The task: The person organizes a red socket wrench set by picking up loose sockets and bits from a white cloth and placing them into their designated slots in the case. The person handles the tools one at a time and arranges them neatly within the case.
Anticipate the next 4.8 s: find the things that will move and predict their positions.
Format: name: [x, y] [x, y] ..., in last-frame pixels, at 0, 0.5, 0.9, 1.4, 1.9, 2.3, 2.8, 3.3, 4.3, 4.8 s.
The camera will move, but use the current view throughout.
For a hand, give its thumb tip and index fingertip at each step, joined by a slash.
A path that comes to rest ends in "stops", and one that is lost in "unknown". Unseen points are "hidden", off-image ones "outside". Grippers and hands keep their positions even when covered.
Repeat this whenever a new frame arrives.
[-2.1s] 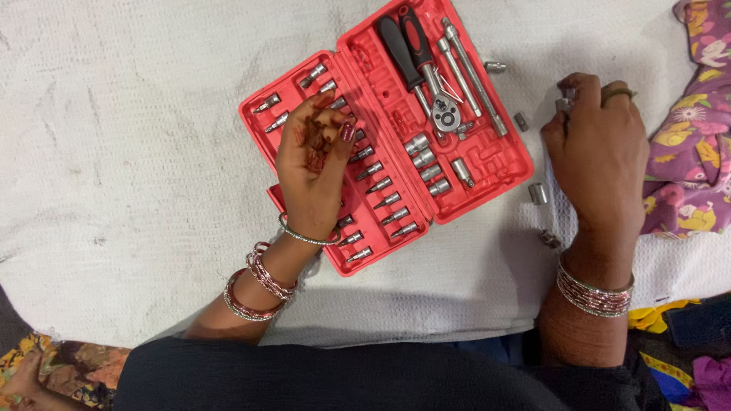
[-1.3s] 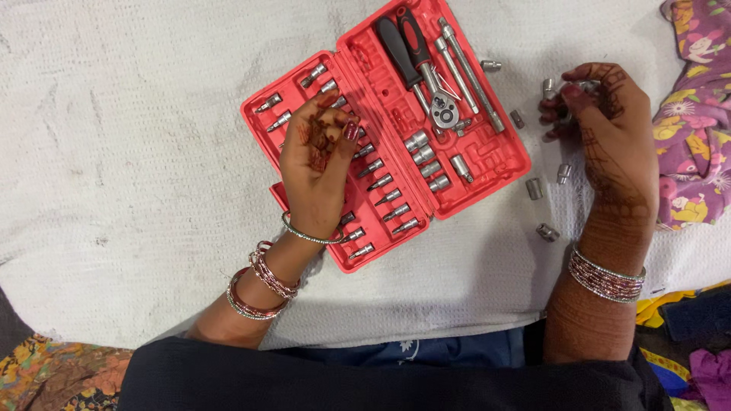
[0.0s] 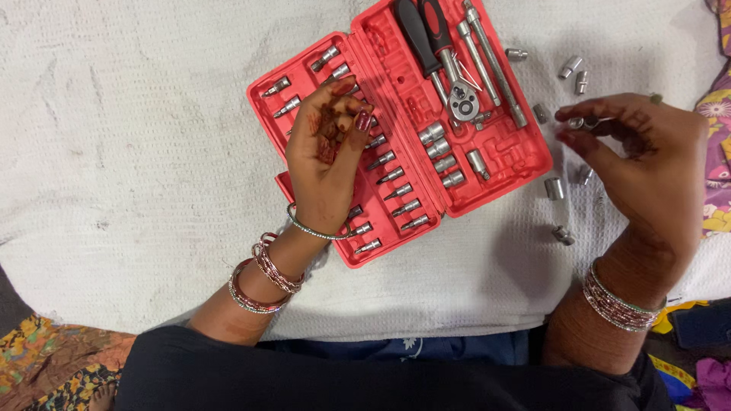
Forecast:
thin steel bit bar: [580, 122] [508, 175] stops
stubby chrome socket: hidden hidden [649, 96] [478, 205] [527, 131] [530, 139] [510, 150] [508, 149] [526, 146] [528, 144]
right hand: [566, 136]/[576, 112] [540, 177]/[526, 154] [620, 110]/[643, 87] [484, 214]/[480, 190] [532, 137]/[546, 121] [537, 148]/[552, 134] [548, 146]/[557, 130] [519, 161]/[522, 140] [543, 158]/[545, 141] [534, 158]/[540, 127]

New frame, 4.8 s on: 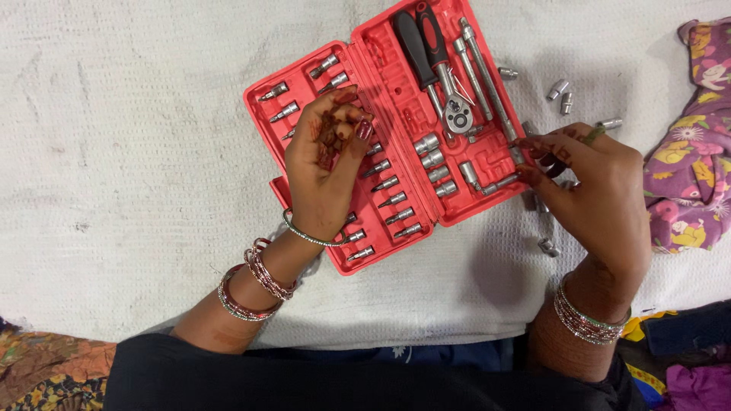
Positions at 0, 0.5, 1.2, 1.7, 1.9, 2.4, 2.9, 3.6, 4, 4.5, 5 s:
small chrome socket: [557, 89] [557, 89] [557, 89] [557, 89] [557, 89] [557, 89] [557, 89] [557, 89] [561, 89] [505, 105] [402, 58]
stubby chrome socket: [517, 155] [519, 161] [493, 160] [493, 160] [497, 157] [487, 162] stops
left hand: [360, 137]/[350, 95] [360, 138]/[352, 95] [362, 133]/[352, 96] [361, 134]/[350, 94] [360, 134]/[348, 93] [361, 134]/[349, 97] [361, 135]/[349, 93] [360, 136]/[350, 95] [356, 129]/[342, 90] [355, 128]/[349, 88] [354, 118]/[343, 77]
right hand: [523, 169]/[529, 140] [525, 171]/[523, 145] [496, 167]/[506, 154] [510, 163]/[519, 149] [495, 170]/[519, 156] [494, 176]/[506, 148] [499, 178]/[494, 158] [600, 124]/[612, 114] [553, 109]/[549, 95] [514, 114]/[503, 96] [423, 91]/[404, 76]

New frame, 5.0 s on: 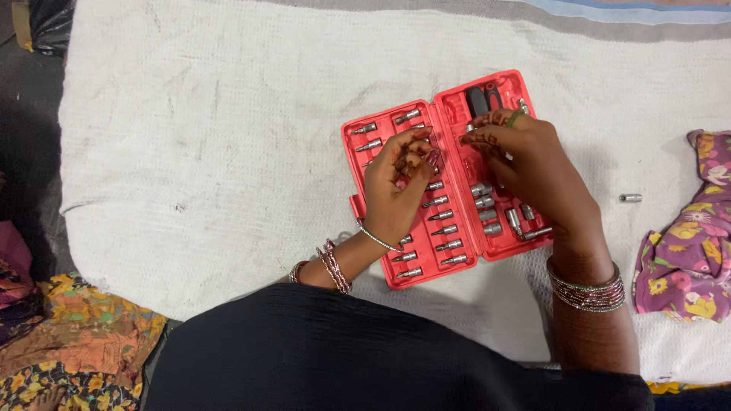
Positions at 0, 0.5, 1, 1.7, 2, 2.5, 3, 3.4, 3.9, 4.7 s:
small dark steel socket: [563, 193] [563, 193] [563, 193] [563, 193] [563, 193] [563, 193] [563, 193] [570, 179] [466, 152] [470, 148]
small chrome socket: hidden hidden [480, 124] [463, 138] stops
left hand: [427, 163]/[425, 133] [431, 165]/[430, 135] [432, 164]/[431, 134] [436, 163]/[434, 135] [425, 166]/[422, 135] [427, 165]/[424, 130] [424, 158]/[421, 125] stops
right hand: [483, 153]/[471, 140] [475, 142]/[471, 123] [477, 127]/[475, 110] [474, 141]/[470, 124] [660, 125]/[659, 116] [573, 197]/[563, 176] [578, 186]/[578, 170] [573, 175]/[577, 161] [474, 166]/[475, 153] [485, 162]/[480, 151]

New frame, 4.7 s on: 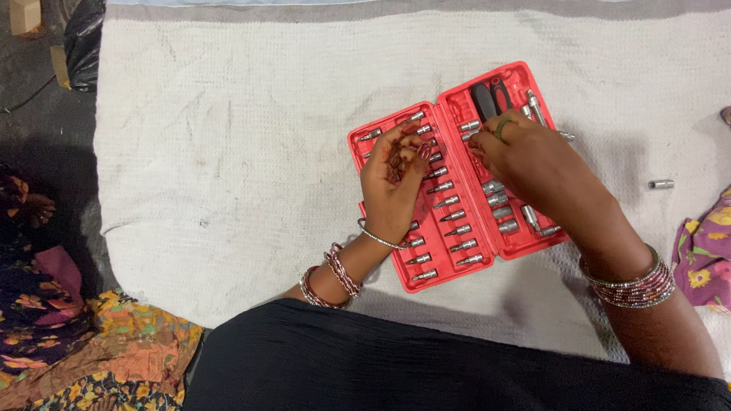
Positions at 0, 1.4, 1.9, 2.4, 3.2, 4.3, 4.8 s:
medium chrome socket: [620, 237] [620, 237] [620, 237] [620, 237] [620, 237] [483, 162] [476, 167]
slim chrome socket: [661, 184] [487, 159] [472, 158] stops
right hand: [490, 157]/[483, 145] [490, 166]/[488, 151] [485, 165]/[474, 147] [483, 160]/[481, 147] [679, 223]/[682, 208] [495, 169]/[485, 158] [480, 177]/[477, 164]

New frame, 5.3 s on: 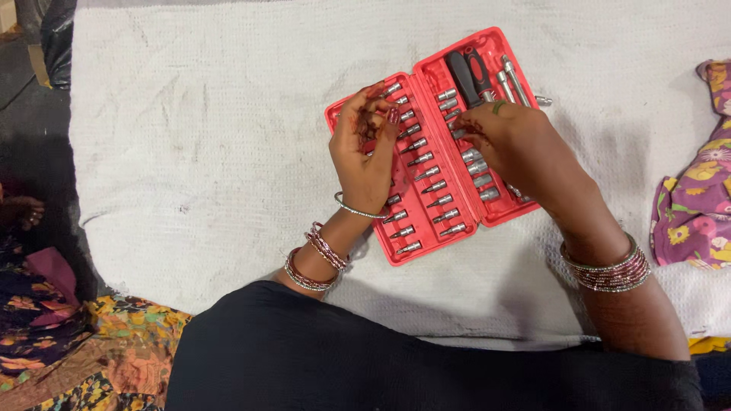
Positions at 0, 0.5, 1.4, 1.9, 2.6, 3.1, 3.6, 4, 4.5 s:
large chrome socket: [578, 209] [578, 209] [462, 142] [466, 134] stops
chrome universal joint: [584, 247] [584, 247] [584, 247] [584, 247] [559, 103] [507, 5] [494, 22] [489, 27] [491, 31]
left hand: [392, 116]/[379, 88] [397, 126]/[383, 92] [406, 126]/[392, 94] [401, 133]/[388, 99] [397, 132]/[386, 95] [391, 127]/[385, 95] [394, 128]/[385, 95] [396, 127]/[386, 94] [393, 123]/[381, 89]
right hand: [467, 133]/[462, 119] [594, 207]/[597, 188] [475, 146]/[454, 130] [610, 175]/[607, 160] [567, 121]/[566, 102] [504, 15]/outside [501, 16]/[490, 8] [496, 17]/[487, 9] [572, 31]/[559, 2]

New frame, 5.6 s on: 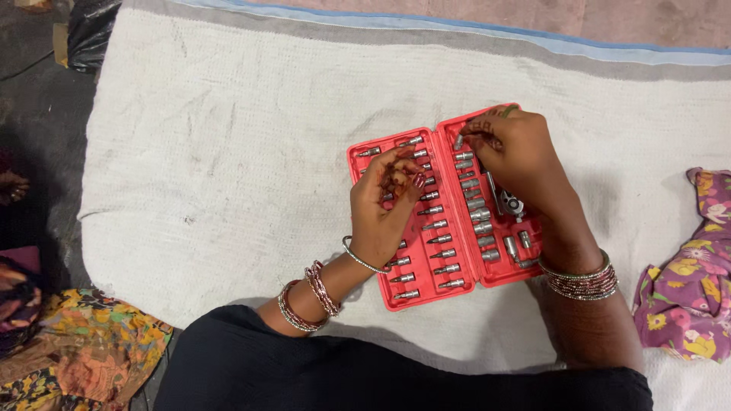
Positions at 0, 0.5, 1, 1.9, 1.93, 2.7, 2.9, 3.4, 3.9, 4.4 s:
left hand: [415, 184]/[410, 150] [414, 181]/[408, 148] [411, 178]/[405, 147] [415, 177]/[407, 148] [415, 177]/[406, 148] [385, 156]/[375, 128] [379, 149]/[369, 123] [388, 162]/[375, 134] [518, 247]/[522, 191] [514, 247]/[525, 190]
right hand: [469, 134]/[467, 122] [469, 139]/[462, 134] [484, 140]/[471, 127] [515, 128]/[493, 109] [529, 126]/[511, 107] [526, 151]/[525, 125] [540, 143]/[532, 122] [538, 191]/[538, 165] [535, 198]/[533, 178] [538, 200]/[537, 173]

